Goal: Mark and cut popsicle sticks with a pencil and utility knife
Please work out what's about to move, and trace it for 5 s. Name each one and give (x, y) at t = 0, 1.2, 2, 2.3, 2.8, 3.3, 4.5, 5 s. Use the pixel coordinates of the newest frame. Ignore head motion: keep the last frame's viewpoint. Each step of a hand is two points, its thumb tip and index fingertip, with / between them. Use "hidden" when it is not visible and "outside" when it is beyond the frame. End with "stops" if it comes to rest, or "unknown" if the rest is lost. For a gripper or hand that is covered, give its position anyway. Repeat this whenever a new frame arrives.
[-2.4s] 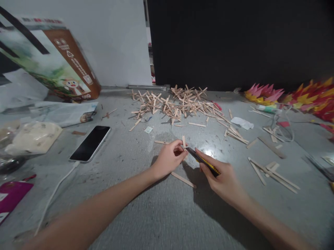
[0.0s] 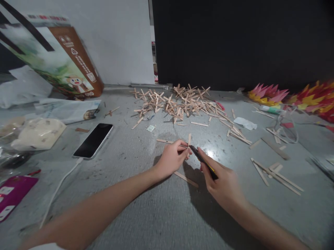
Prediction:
yellow and black utility knife: (204, 162) (205, 162) (208, 158) (207, 158) (207, 158) (206, 159) (206, 163) (211, 161)
left hand: (191, 149)/(188, 150) (192, 149)/(190, 150) (193, 149)/(192, 153) (192, 148)/(191, 151) (192, 146)/(191, 151) (189, 142)/(186, 153) (189, 140)/(185, 151) (186, 139)/(184, 150)
right hand: (204, 165)/(198, 149) (205, 165)/(199, 149) (204, 159)/(200, 149) (203, 158)/(199, 149) (203, 158)/(199, 149) (203, 160)/(199, 149) (204, 160)/(198, 149) (210, 158)/(203, 148)

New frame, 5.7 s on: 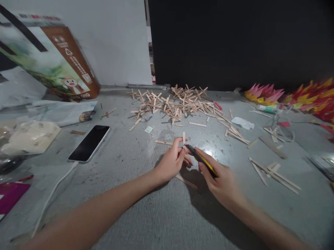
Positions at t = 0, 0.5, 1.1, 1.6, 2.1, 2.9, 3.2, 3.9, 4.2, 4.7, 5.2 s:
short popsicle stick piece: (184, 140) (184, 140) (186, 142) (189, 143) (188, 144) (188, 143) (189, 145) (186, 140) (185, 141) stops
left hand: (188, 148)/(188, 144) (189, 148)/(188, 144) (187, 153)/(188, 144) (186, 155)/(189, 143) (187, 154)/(191, 142) (188, 152)/(188, 135) (187, 150)/(182, 131) (190, 150)/(189, 138) (190, 150)/(190, 144) stops

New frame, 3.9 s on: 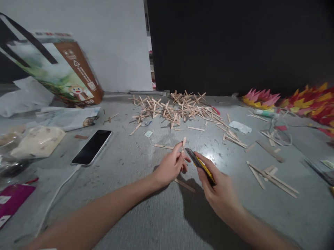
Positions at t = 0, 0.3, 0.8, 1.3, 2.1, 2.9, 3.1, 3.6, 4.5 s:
left hand: (187, 154)/(187, 143) (187, 154)/(188, 148) (185, 155)/(186, 148) (186, 154)/(186, 148) (186, 154)/(186, 149) (186, 161)/(188, 149) (186, 159)/(189, 150) (186, 161)/(191, 150) (184, 158)/(188, 145)

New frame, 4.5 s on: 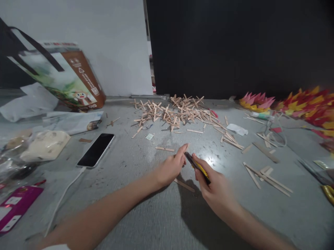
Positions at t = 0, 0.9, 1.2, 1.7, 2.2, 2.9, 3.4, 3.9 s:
yellow and black utility knife: (198, 167) (226, 154) (211, 155) (191, 154) (189, 153) (188, 153) (187, 153) (179, 152)
short popsicle stick piece: (185, 150) (176, 150) (176, 152) (177, 154) (177, 154) (177, 154) (177, 154) (175, 156)
left hand: (183, 159)/(187, 146) (177, 155)/(176, 154) (178, 157)/(175, 159) (177, 163)/(180, 153) stops
right hand: (197, 171)/(191, 157) (223, 158)/(218, 156) (210, 156)/(203, 153) (191, 155)/(182, 151) (190, 155)/(181, 153) (190, 153)/(180, 152) (188, 154)/(185, 157) (187, 152)/(180, 153)

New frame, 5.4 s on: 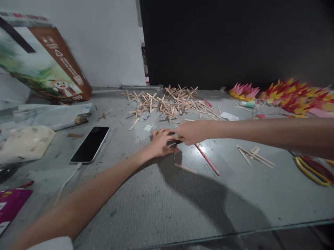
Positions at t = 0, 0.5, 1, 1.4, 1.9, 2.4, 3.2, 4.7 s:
yellow and black utility knife: (180, 141) (191, 141) (204, 142) (210, 139) hidden hidden (193, 143) (185, 143)
short popsicle stick piece: (176, 147) (177, 144) (178, 143) (177, 147) (185, 145) (181, 145) (180, 148) (180, 150)
left hand: (179, 152)/(178, 142) (180, 151)/(179, 141) (181, 149)/(181, 140) (175, 142)/(178, 143) (182, 146)/(177, 147) (183, 153)/(182, 148) (184, 155)/(185, 143) (184, 159)/(184, 145)
right hand: (185, 140)/(188, 142) (185, 142)/(192, 144) (192, 139)/(200, 145) (201, 136)/(202, 143) unknown

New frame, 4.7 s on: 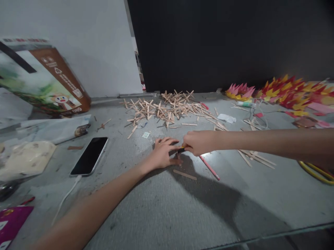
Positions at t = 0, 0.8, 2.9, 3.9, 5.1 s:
yellow and black utility knife: (183, 149) (186, 151) (203, 149) (196, 151) (195, 152)
short popsicle stick piece: (178, 156) (180, 157) (181, 142) stops
left hand: (183, 165)/(183, 151) (182, 162)/(184, 151) (184, 150)/(182, 137) (187, 146)/(180, 144) (183, 148)/(181, 143)

